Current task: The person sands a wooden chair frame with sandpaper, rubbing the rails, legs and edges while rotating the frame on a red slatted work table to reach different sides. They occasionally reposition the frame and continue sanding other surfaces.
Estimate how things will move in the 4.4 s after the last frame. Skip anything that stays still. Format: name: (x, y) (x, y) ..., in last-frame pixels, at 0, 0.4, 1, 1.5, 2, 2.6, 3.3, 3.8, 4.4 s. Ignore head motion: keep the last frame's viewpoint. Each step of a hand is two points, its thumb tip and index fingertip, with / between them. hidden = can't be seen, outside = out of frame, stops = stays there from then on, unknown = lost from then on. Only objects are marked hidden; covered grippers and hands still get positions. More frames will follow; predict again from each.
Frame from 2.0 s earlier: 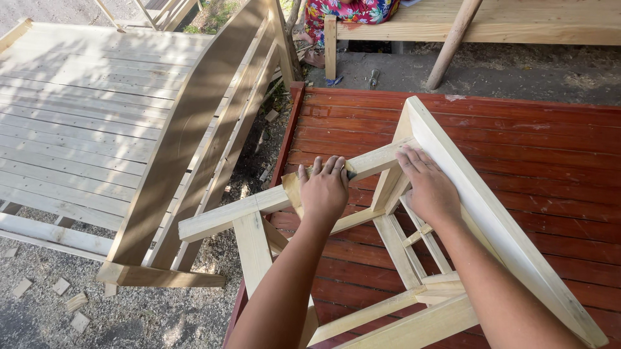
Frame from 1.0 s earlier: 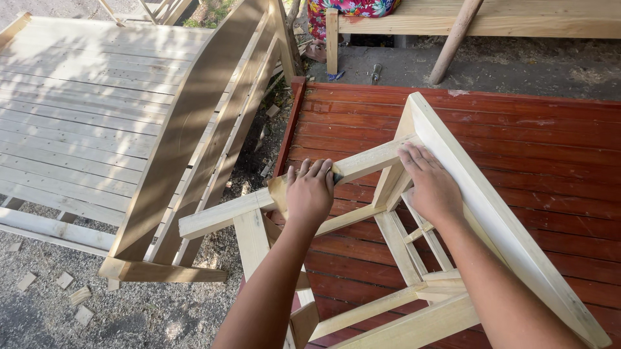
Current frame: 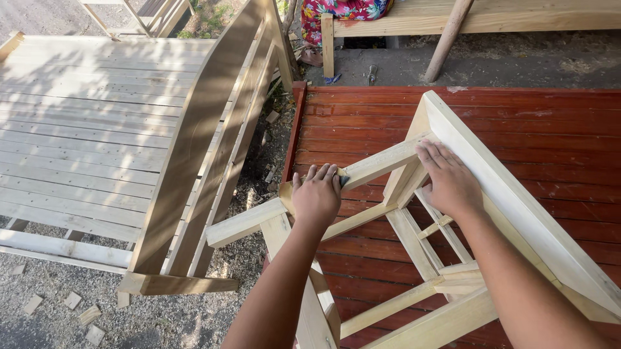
yellow sandpaper with dark pad: (306, 188) (307, 200) (280, 199) (390, 150) (307, 185) (358, 164) (340, 173) (335, 174) (289, 196)
left hand: (330, 185)/(329, 174) (308, 204)/(311, 188) (289, 232)/(304, 210) (405, 174)/(420, 161) (315, 213)/(331, 196) (379, 184)/(390, 159) (362, 171)/(358, 157) (357, 180)/(353, 164) (319, 201)/(314, 177)
right hand: (429, 182)/(420, 145) (445, 198)/(441, 159) (450, 214)/(453, 173) (448, 216)/(453, 173) (439, 221)/(446, 172) (444, 217)/(451, 170) (444, 212)/(454, 166) (443, 215)/(451, 168) (433, 216)/(442, 169)

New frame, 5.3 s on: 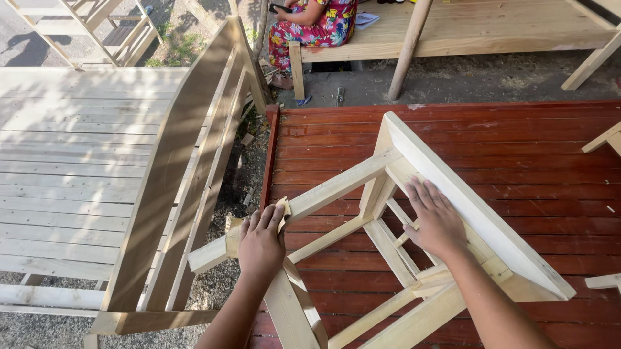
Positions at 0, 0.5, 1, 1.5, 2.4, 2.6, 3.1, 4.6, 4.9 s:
pale wooden chair frame: (383, 242) (384, 243) (379, 250) (381, 245) (384, 243) (381, 244) (369, 250) (346, 233) (336, 229)
yellow sandpaper with dark pad: (257, 225) (335, 191) (354, 176) (314, 193) (302, 204) (304, 204) (316, 197) (394, 195) (415, 243)
left hand: (282, 227)/(281, 205) (364, 205)/(362, 180) (380, 179)/(378, 169) (336, 202)/(333, 186) (327, 202)/(324, 178) (326, 200)/(322, 182) (338, 212)/(346, 185) (417, 206)/(421, 194) (440, 266)/(451, 245)
right hand: (404, 224)/(408, 181) (409, 228)/(411, 182) (409, 231)/(410, 185) (406, 227)/(408, 183) (408, 222)/(411, 182) (408, 225)/(410, 183) (419, 244)/(420, 200) (466, 258)/(458, 244) (478, 241)/(483, 221)

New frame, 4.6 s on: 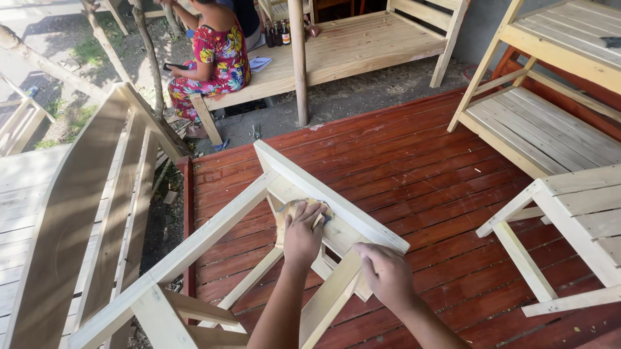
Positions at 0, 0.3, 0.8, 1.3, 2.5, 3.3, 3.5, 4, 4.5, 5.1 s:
pale wooden chair frame: (257, 267) (249, 266) (242, 268) (244, 271) (271, 261) (269, 268) (267, 267) (262, 266) (258, 261) (252, 267)
yellow sandpaper with dark pad: (301, 217) (330, 254) (305, 205) (288, 197) (254, 177) (265, 175) (255, 161) (258, 158) (334, 212) (364, 242)
left hand: (322, 221)/(324, 209) (355, 268)/(360, 246) (311, 187)/(289, 182) (294, 183)/(276, 178) (262, 164)/(249, 157) (286, 170)/(276, 159) (279, 166)/(270, 152) (275, 156)/(274, 145) (353, 221)/(353, 209) (388, 252)/(386, 238)
right hand: (365, 254)/(357, 244) (373, 236)/(374, 217) (364, 219)/(352, 217) (362, 216)/(340, 219) (332, 245)/(319, 200) (336, 241)/(322, 202) (335, 241)/(323, 204) (331, 236)/(324, 207) (405, 268)/(373, 244) (376, 289)/(364, 265)

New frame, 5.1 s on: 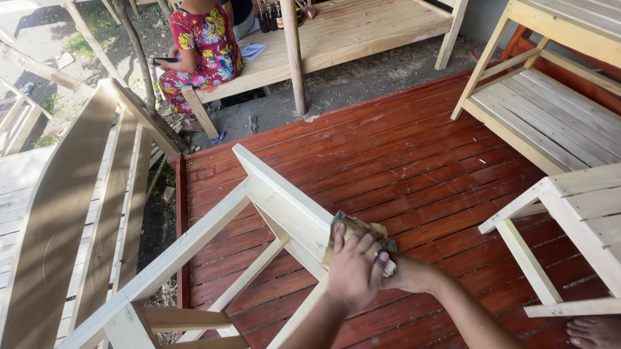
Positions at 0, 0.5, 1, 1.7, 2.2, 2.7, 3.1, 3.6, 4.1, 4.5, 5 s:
pale wooden chair frame: (244, 267) (233, 272) (233, 274) (232, 274) (229, 275) (229, 277) (229, 275) stops
yellow sandpaper with dark pad: (357, 242) (343, 229) (340, 234) (322, 219) (309, 217) (323, 248) (334, 258) (330, 248) (316, 234) (318, 238) (327, 239)
left hand: (382, 253)/(381, 237) (367, 238)/(364, 225) (364, 237)/(361, 220) (357, 229)/(356, 210) (347, 227)/(340, 201) (355, 259)/(341, 226) (367, 260)/(346, 230) (357, 259)/(340, 227) (348, 242)/(328, 218) (348, 237)/(331, 212) (383, 251)/(335, 218)
right hand: (372, 288)/(361, 262) (357, 270)/(347, 253) (346, 265)/(342, 248) (338, 262)/(331, 243) (341, 264)/(327, 236) (335, 251)/(331, 225) (342, 235)/(331, 231) (340, 232)/(326, 229) (335, 248)/(329, 224) (339, 244)/(337, 232) (347, 261)/(346, 253)

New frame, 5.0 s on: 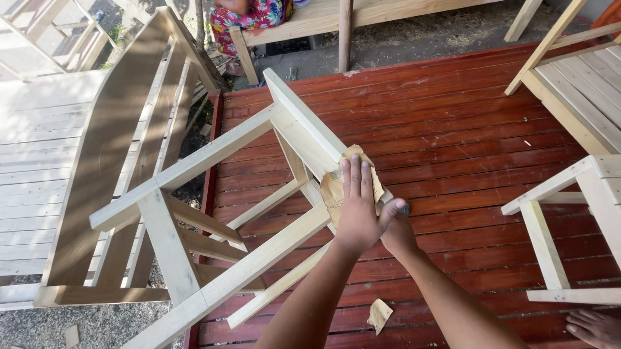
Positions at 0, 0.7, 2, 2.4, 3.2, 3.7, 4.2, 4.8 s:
pale wooden chair frame: (257, 199) (279, 231) (282, 191) (283, 191) (332, 219) (323, 220) (319, 218) (317, 218)
yellow sandpaper with dark pad: (349, 182) (321, 137) (305, 131) (309, 135) (379, 172) (375, 168) (377, 173) (385, 133)
left hand: (402, 202)/(361, 164) (349, 124)/(345, 115) (331, 137)/(329, 122) (332, 141)/(331, 127) (400, 190)/(404, 173) (399, 184)/(398, 163) (396, 178)/(399, 165) (392, 150)/(392, 142)
right hand: (365, 210)/(365, 204) (353, 203)/(374, 205) (330, 165)/(336, 142) (331, 151)/(333, 145) (393, 236)/(401, 209) (383, 202)/(395, 188) (376, 215)/(394, 196) (380, 220)/(396, 192)

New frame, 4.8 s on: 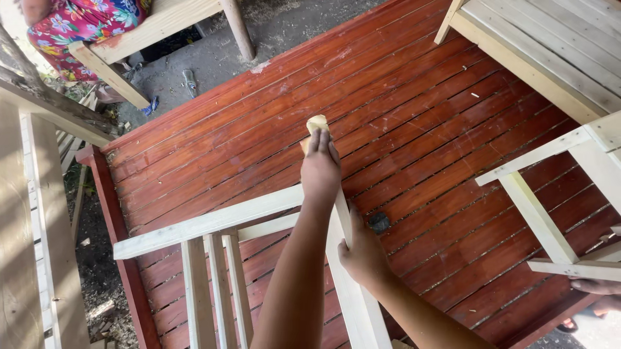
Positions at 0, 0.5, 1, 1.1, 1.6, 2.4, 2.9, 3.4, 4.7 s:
left hand: (330, 153)/(326, 141) (328, 145)/(325, 134) (325, 150)/(320, 137) (328, 157)/(317, 137) (340, 165)/(338, 144) (331, 164)/(326, 146) (334, 157)/(333, 138) stops
right hand: (346, 242)/(352, 201) (348, 241)/(354, 197) (347, 239)/(355, 195) (347, 239)/(354, 196) (350, 237)/(358, 197) (345, 244)/(355, 200) (345, 240)/(354, 199) (335, 232)/(347, 193) (337, 255)/(345, 220)

